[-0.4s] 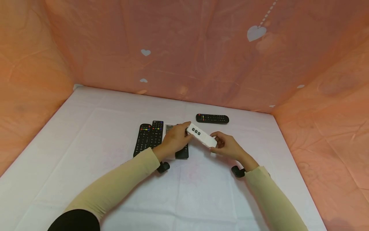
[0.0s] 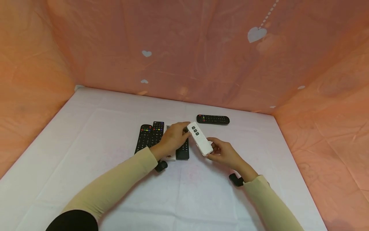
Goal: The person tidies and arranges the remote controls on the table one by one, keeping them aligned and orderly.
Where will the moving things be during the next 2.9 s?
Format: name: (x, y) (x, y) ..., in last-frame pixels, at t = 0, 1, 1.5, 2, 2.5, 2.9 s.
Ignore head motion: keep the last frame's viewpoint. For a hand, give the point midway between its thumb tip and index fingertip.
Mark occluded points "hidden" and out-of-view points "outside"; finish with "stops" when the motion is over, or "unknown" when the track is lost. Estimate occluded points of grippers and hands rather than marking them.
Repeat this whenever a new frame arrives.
right hand: (203, 149) (200, 147) (199, 149) (197, 150) stops

